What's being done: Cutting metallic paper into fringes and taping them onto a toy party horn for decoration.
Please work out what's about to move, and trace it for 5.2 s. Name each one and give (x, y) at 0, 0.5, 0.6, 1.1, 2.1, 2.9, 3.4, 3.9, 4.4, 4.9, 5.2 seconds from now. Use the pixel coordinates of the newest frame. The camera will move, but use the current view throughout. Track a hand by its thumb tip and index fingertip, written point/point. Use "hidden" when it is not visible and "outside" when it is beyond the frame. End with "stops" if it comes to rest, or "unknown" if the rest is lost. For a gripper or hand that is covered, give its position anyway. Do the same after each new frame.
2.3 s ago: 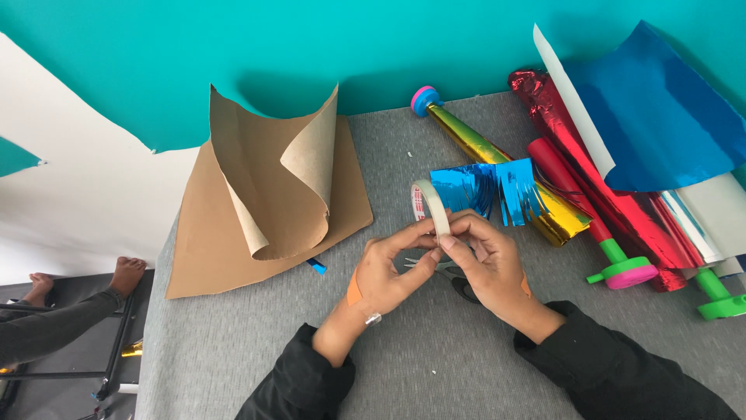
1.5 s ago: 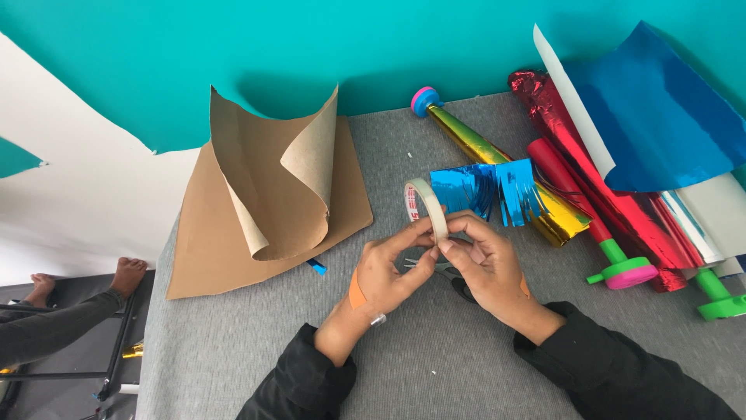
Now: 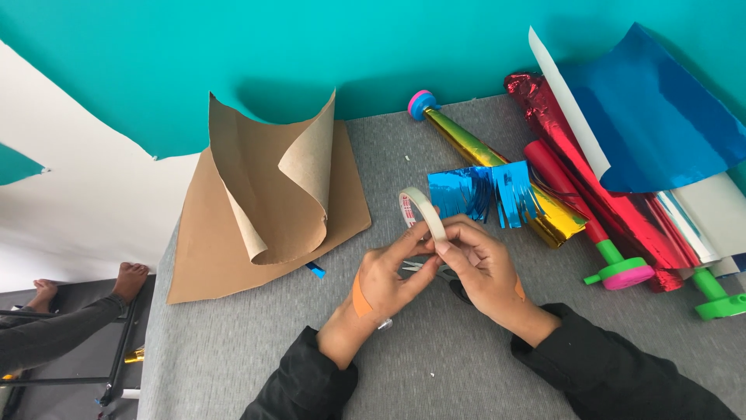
roll of clear tape: (422, 217) (418, 218) (417, 220) (415, 218) (416, 220) (420, 225) (418, 226) (416, 226) (418, 227) (430, 235) (419, 243)
left hand: (435, 263)/(431, 219) (435, 260)/(430, 219) (437, 260)/(432, 221) (435, 260)/(428, 219) (436, 261)/(428, 220) (440, 262)/(432, 223) (440, 261)/(432, 223) (437, 262)/(430, 222) (439, 263)/(431, 223) (417, 266)/(434, 229) (394, 251)/(420, 228)
right hand: (439, 241)/(428, 248) (440, 246)/(427, 253) (440, 245)/(429, 256) (439, 246)/(425, 257) (444, 245)/(426, 258) (456, 244)/(432, 261) (454, 246)/(431, 262) (450, 246)/(431, 263) (456, 244)/(434, 264) (474, 218)/(466, 198) (442, 239)/(435, 246)

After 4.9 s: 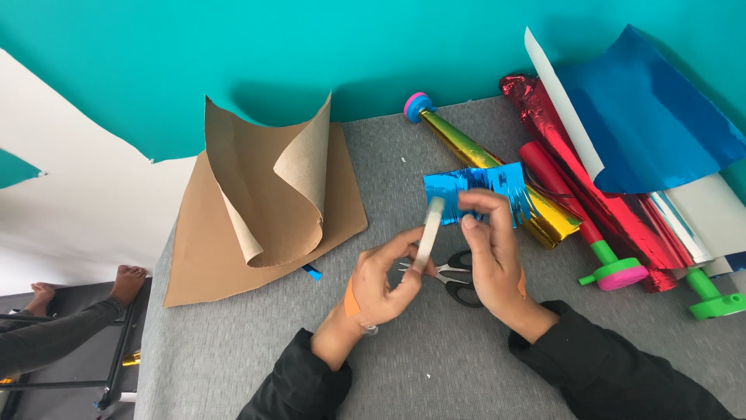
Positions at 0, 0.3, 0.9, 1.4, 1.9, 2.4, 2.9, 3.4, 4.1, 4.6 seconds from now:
roll of clear tape: (428, 236) (417, 245) (444, 215) (445, 222) (456, 207) (465, 201) (451, 187) (481, 158) (453, 187) (450, 192)
left hand: (414, 267)/(432, 230) (392, 252)/(418, 229) (405, 228)/(408, 220) (403, 231)/(403, 231) (410, 242)/(413, 239) (409, 241)/(414, 242) (399, 238)/(405, 242) (380, 238)/(385, 238) (382, 216)/(407, 231) (393, 220)/(398, 230)
right hand: (471, 219)/(463, 199) (439, 240)/(432, 247) (424, 251)/(434, 245) (419, 254)/(429, 252) (427, 238)/(440, 235) (434, 234)/(450, 225) (448, 216)/(435, 203) (467, 193)/(455, 180) (455, 212)/(428, 218) (447, 213)/(428, 221)

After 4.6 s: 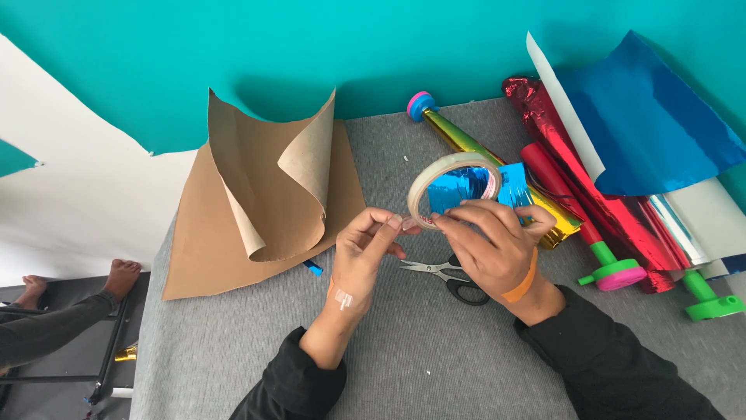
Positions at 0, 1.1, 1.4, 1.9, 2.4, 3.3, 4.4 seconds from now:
roll of clear tape: (455, 191) (399, 199) (399, 219) (394, 242) (397, 250) (397, 268) (394, 278)
black-handled scissors: (441, 271) (441, 271) (437, 271) (459, 246) (434, 241) (435, 250) (450, 265)
left hand: (397, 218)/(401, 228) (352, 198)/(358, 208) (356, 203)/(358, 213) (363, 214)/(360, 219) (385, 229)/(384, 236) (391, 242)/(390, 248) (373, 219)/(381, 222)
right hand: (451, 212)/(432, 219) (420, 253)/(423, 245) (470, 288)/(461, 257) (490, 271)/(485, 256) (468, 272)/(462, 225) (465, 262)/(465, 241) (405, 294)/(400, 289)

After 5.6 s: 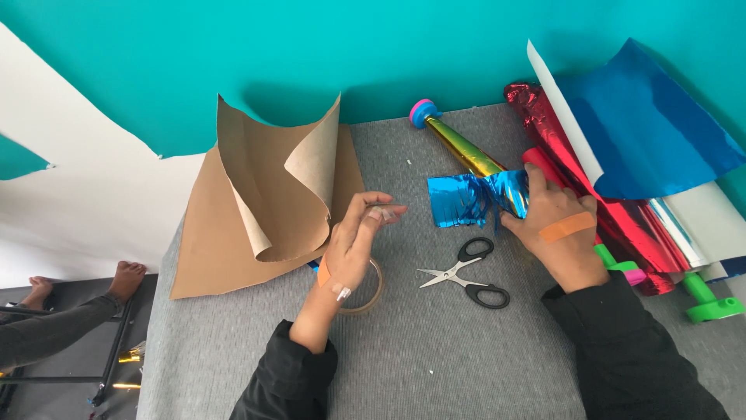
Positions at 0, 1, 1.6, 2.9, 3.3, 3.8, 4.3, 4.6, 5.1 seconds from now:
gold party horn: (490, 170) (464, 228) (462, 242) (442, 226) (445, 226) (451, 225) (445, 222) (447, 225) (452, 230)
blue metallic fringe strip: (478, 197) (525, 186) (485, 167) (454, 178) (457, 179) (465, 184) (462, 182) (468, 184) (472, 188)
small piece of clear tape: (387, 213) (346, 231) hidden hidden hidden (436, 246) (438, 241) (441, 244) (446, 247)
left hand: (375, 213)/(390, 201) (360, 245)/(356, 216) (466, 255)/(460, 240) (442, 254)/(407, 207) (437, 250)/(424, 202) (421, 242)/(434, 205) (425, 239)/(426, 197) (427, 241)/(429, 202) (435, 246)/(434, 207)
right hand: (506, 218)/(531, 167) (533, 203)/(520, 170) (512, 205)/(481, 172) (451, 237)/(452, 197) (461, 233)/(445, 199) (464, 243)/(453, 207) (480, 289)/(476, 222) (446, 264)/(458, 230) (453, 238)/(447, 244)

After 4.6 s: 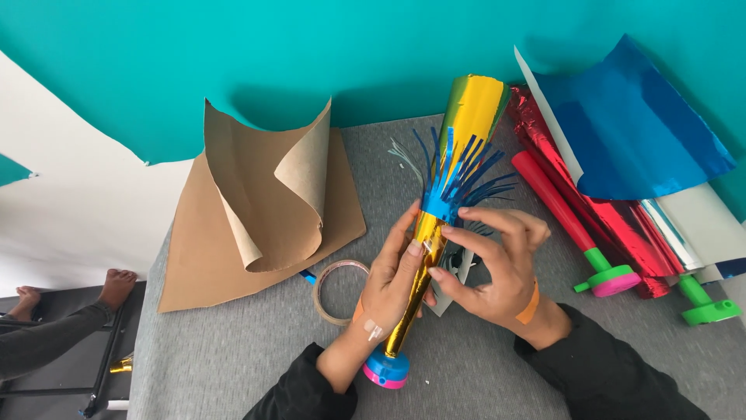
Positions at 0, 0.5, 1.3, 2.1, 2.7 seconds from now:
gold party horn: (432, 228) (437, 232) (469, 207) (456, 222) (457, 228)
blue metallic fringe strip: (450, 187) (453, 190) (479, 211) (499, 232) (500, 230)
small piece of clear tape: (427, 246) (431, 249) hidden (476, 218) (475, 227)
left hand: (413, 244)/(415, 204) (421, 249)/(419, 209) (422, 257)/(443, 220) (418, 251)/(463, 227) (420, 250)/(471, 231)
right hand: (431, 267)/(442, 232) (438, 241)/(432, 246) (616, 230)/(649, 216) (472, 237)/(500, 177) (475, 238)/(475, 229)

